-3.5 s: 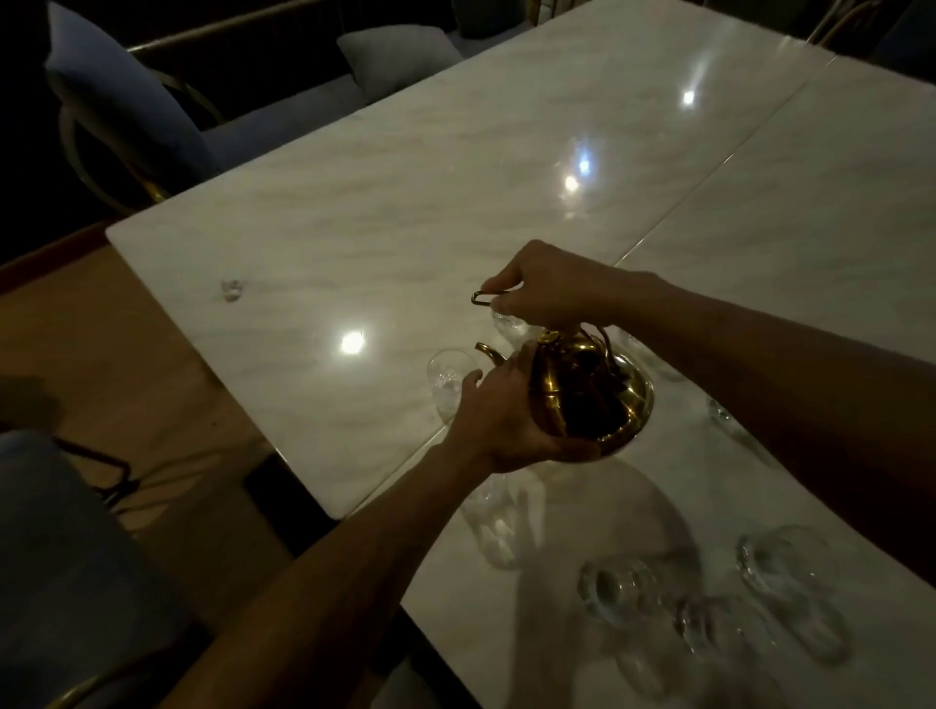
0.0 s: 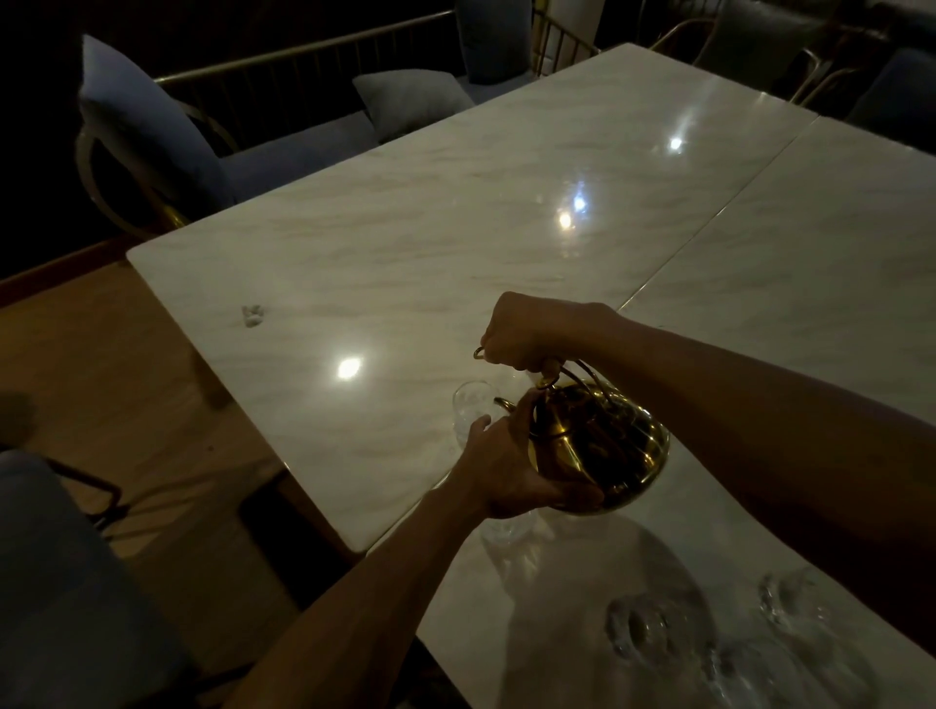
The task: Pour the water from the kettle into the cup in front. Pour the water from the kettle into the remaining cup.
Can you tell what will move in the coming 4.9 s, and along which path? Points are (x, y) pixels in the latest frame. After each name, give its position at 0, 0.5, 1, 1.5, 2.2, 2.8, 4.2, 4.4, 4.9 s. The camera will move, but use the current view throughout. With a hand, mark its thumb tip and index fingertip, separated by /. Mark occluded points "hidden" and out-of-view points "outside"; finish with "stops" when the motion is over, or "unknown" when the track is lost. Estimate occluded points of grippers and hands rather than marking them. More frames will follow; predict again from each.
gold metal kettle: (595, 447) (593, 452) (597, 459) (633, 551) (602, 688) (568, 661) (573, 653) stops
left hand: (604, 488)/(565, 390) (602, 495)/(564, 397) (601, 510)/(568, 403) (634, 624)/(594, 457) outside/(593, 572) (526, 705)/(566, 553) (536, 680)/(563, 538) (539, 683)/(565, 538) (539, 691)/(564, 539)

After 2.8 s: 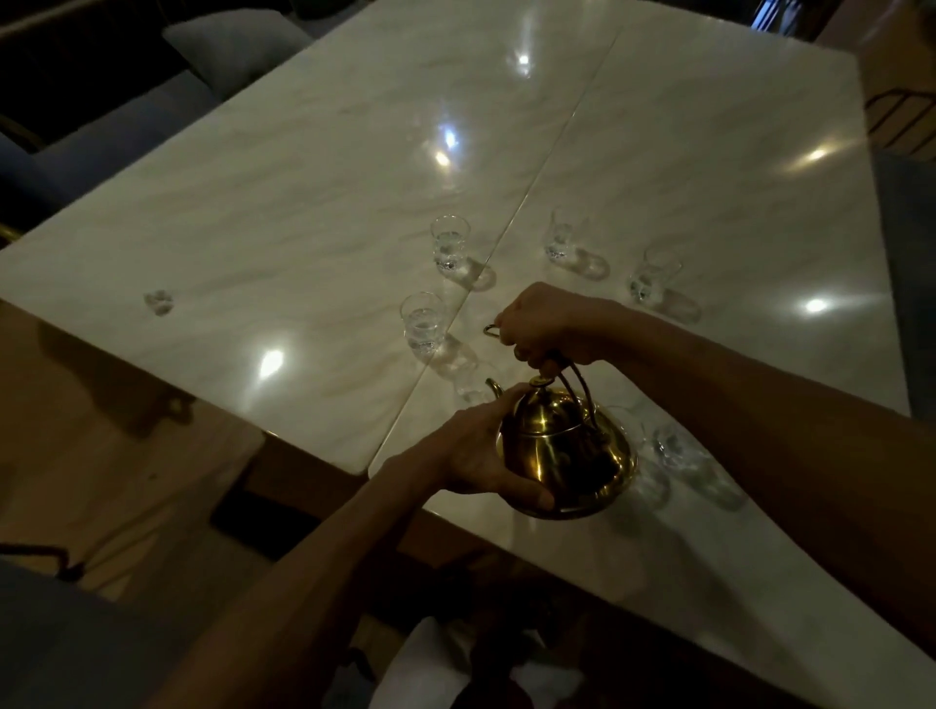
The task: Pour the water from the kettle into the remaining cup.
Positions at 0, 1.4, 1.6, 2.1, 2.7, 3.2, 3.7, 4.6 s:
left hand: (542, 494)/(539, 386) (544, 472)/(532, 375) (547, 473)/(534, 374) (549, 476)/(533, 374) (543, 474)/(529, 374) (546, 478)/(531, 377) (547, 481)/(529, 376) (559, 484)/(546, 369)
right hand: (509, 340)/(500, 338) (500, 327)/(494, 335) (498, 327)/(493, 337) (497, 326)/(493, 337) (492, 324)/(489, 337) (490, 324)/(487, 336) (487, 325)/(483, 338) (505, 317)/(498, 325)

